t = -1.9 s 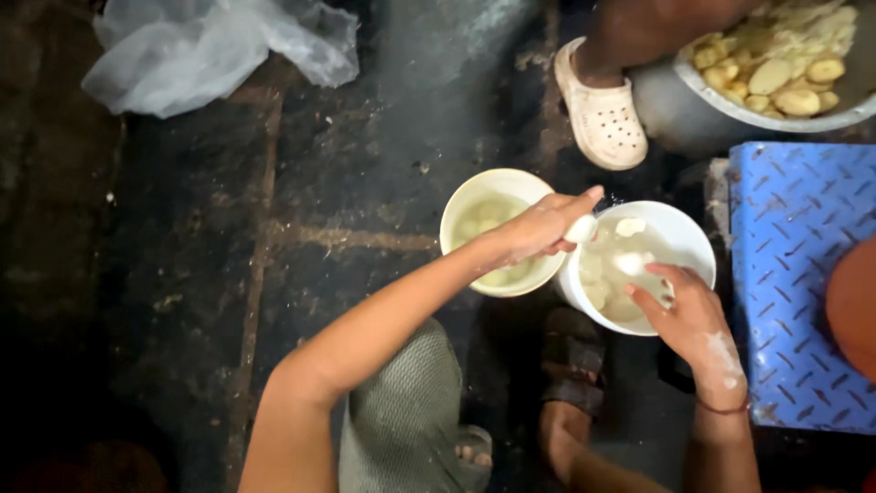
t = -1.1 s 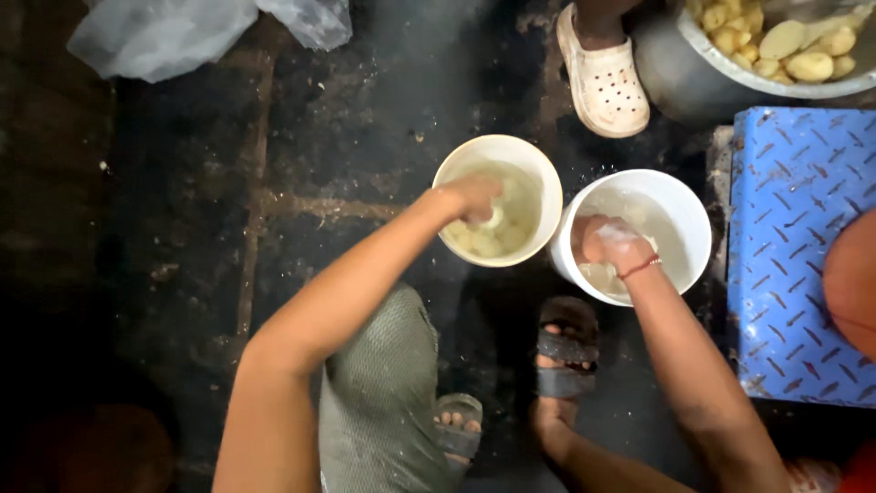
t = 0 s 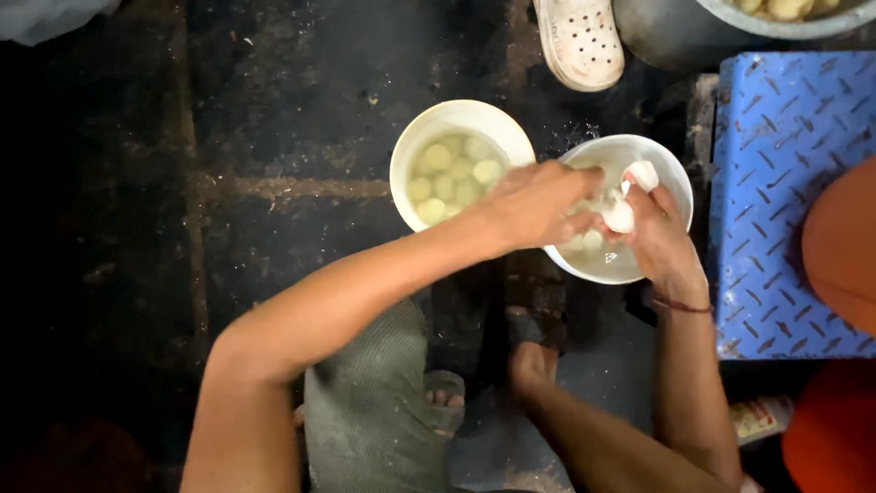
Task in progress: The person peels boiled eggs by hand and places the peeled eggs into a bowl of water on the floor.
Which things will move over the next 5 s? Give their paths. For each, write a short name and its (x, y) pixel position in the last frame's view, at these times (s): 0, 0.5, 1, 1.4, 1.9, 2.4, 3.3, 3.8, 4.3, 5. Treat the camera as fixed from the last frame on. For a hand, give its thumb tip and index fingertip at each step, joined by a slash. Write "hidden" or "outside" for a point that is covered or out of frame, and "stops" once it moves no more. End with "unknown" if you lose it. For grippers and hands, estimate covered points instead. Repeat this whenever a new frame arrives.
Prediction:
white boiled egg: (619, 216) (625, 203) (622, 208) (612, 199) (629, 177) (706, 189) (638, 219) (647, 216) (636, 209) (639, 187)
left hand: (591, 223)/(592, 188) (606, 193)/(612, 172) (608, 227)/(617, 170) (603, 218)/(609, 159) (636, 169)/(602, 200) (615, 191)/(602, 203) (632, 232)/(638, 183) (628, 234)/(643, 186) (630, 237)/(644, 201) (650, 181)/(643, 185)
right hand: (629, 181)/(616, 178) (638, 178)/(619, 179) (662, 182)/(628, 166) (631, 187)/(629, 177) (634, 199)/(643, 202) (678, 198)/(733, 184) (624, 217)/(640, 196) (624, 212)/(635, 198) (656, 218)/(640, 214) (632, 214)/(637, 216)

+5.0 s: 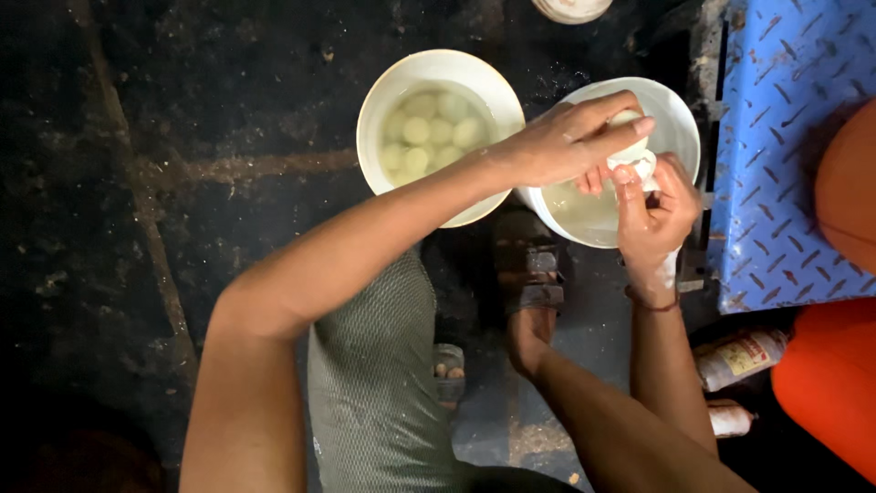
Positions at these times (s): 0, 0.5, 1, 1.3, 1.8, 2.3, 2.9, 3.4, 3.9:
white boiled egg: (628, 136) (573, 120) hidden hidden hidden hidden hidden hidden hidden
white boiled egg: hidden hidden hidden hidden (559, 168) (550, 149) (643, 165) (630, 162) (628, 143)
left hand: (640, 128)/(632, 133) (585, 145)/(583, 128) (424, 158)/(432, 153) (440, 129)/(441, 123) (469, 126)/(467, 110) (510, 128)/(497, 108) (622, 194)/(665, 138) (618, 186)/(641, 126) (630, 170)/(644, 121)
right hand: (621, 167)/(627, 169) (712, 177)/(670, 170) (614, 154)/(619, 114) (577, 174)/(584, 134) (571, 181)/(568, 136) (546, 181)/(537, 142) (642, 172)/(616, 163) (625, 168)/(630, 146) (634, 166)/(631, 138)

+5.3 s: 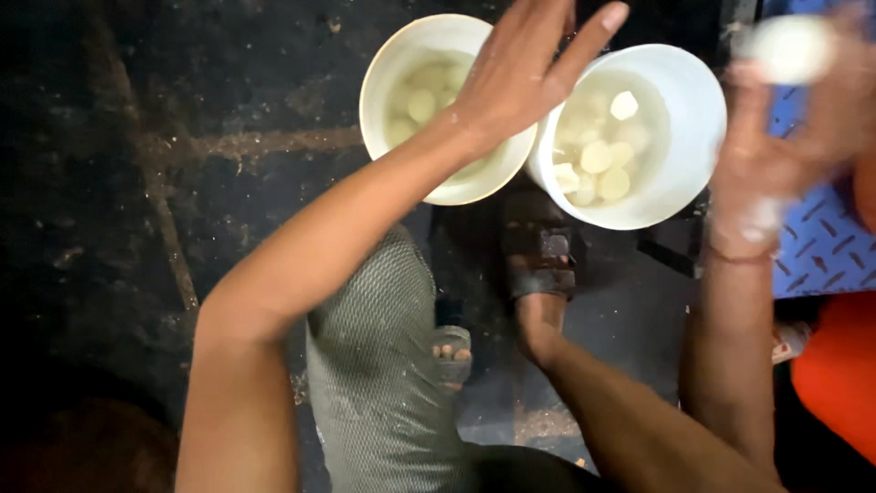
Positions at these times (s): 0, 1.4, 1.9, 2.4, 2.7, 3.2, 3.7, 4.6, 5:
white boiled egg: (790, 49) (666, 143) (639, 174) (655, 148) (645, 120) (648, 130) (646, 129) (645, 147) (649, 141)
left hand: (610, 29)/outside (644, 164)/(662, 112) (624, 201)/(655, 164) (634, 155)/(689, 123) (625, 108)/(662, 101) (636, 117)/(657, 125) (644, 89)/(648, 117) (649, 128)/(650, 129) (643, 155)/(648, 133)
right hand: (766, 84)/(810, 51) (639, 151)/(661, 121) (636, 193)/(624, 168) (672, 167)/(655, 166) (655, 161)/(651, 152) (645, 147)/(637, 144) (663, 163)/(650, 164) (637, 163)/(652, 150) (688, 146)/(683, 141)

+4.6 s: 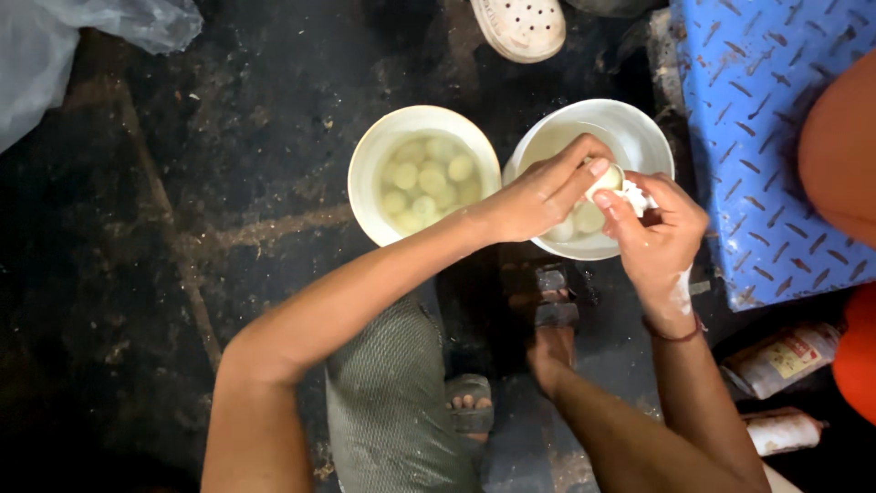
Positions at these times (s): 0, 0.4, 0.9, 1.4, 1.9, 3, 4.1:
left hand: (600, 166)/(607, 164) (602, 189)/(607, 167) (596, 197)/(612, 156) (600, 179)/(619, 97) (574, 130)/(557, 80) (467, 132)/(450, 93) (432, 123)/(440, 106)
right hand: (601, 195)/(615, 180) (645, 174)/(640, 171) (626, 194)/(626, 174) (635, 157)/(622, 149) (561, 175)/(555, 156) (554, 205)/(570, 191) (591, 195)/(587, 165)

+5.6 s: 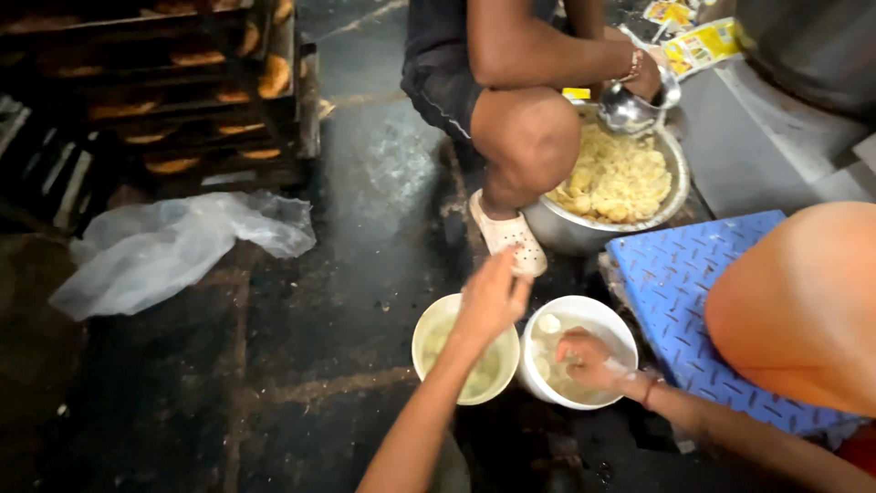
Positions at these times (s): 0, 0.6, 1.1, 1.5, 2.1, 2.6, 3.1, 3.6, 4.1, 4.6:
white boiled egg: hidden (599, 345) (584, 329) (585, 312) (597, 336) (614, 325) (594, 337) (571, 343) (590, 365) (588, 359)
left hand: (529, 280)/(520, 245) (595, 362)/(597, 314) (579, 342)/(587, 321) (582, 328)/(584, 305) (589, 342)/(603, 319) (580, 329)/(579, 323) (590, 318)/(591, 333) (581, 319)/(586, 332) (595, 355)/(605, 347) (573, 368)/(579, 337)
right hand: (573, 367)/(560, 357) (592, 328)/(580, 327) (598, 328)/(584, 329) (623, 324)/(608, 315) (608, 350)/(592, 327) (633, 326)/(618, 309) (605, 336)/(606, 333) (625, 326)/(624, 318) (589, 348)/(574, 350) (580, 354)/(580, 336)

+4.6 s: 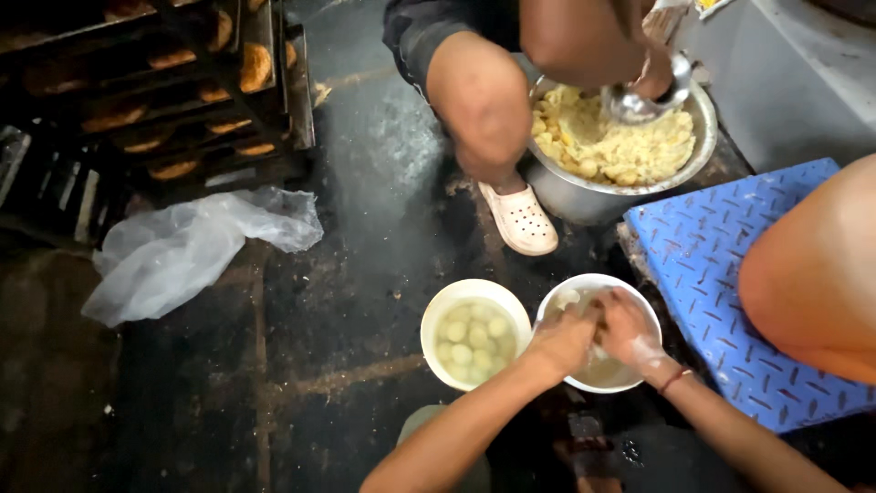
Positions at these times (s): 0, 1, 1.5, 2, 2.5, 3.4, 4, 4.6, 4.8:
white boiled egg: (604, 332) (600, 319) (502, 323) hidden hidden hidden hidden hidden hidden
white boiled egg: hidden hidden hidden (587, 320) (622, 286) (614, 300) (610, 310) (603, 326) (597, 318)
left hand: (589, 343)/(593, 310) (574, 359)/(569, 352) (605, 376)/(598, 353) (592, 301)/(589, 303) (581, 298)/(578, 283) (567, 295)/(566, 274) (607, 315)/(603, 294) (602, 326)/(610, 312) (595, 314)/(604, 299)
right hand: (597, 326)/(596, 308) (587, 324)/(590, 319) (498, 333)/(493, 315) (590, 336)/(585, 312) (614, 285)/(624, 270) (601, 352)/(593, 340) (623, 293)/(603, 305) (608, 321)/(597, 334) (614, 326)/(592, 324)

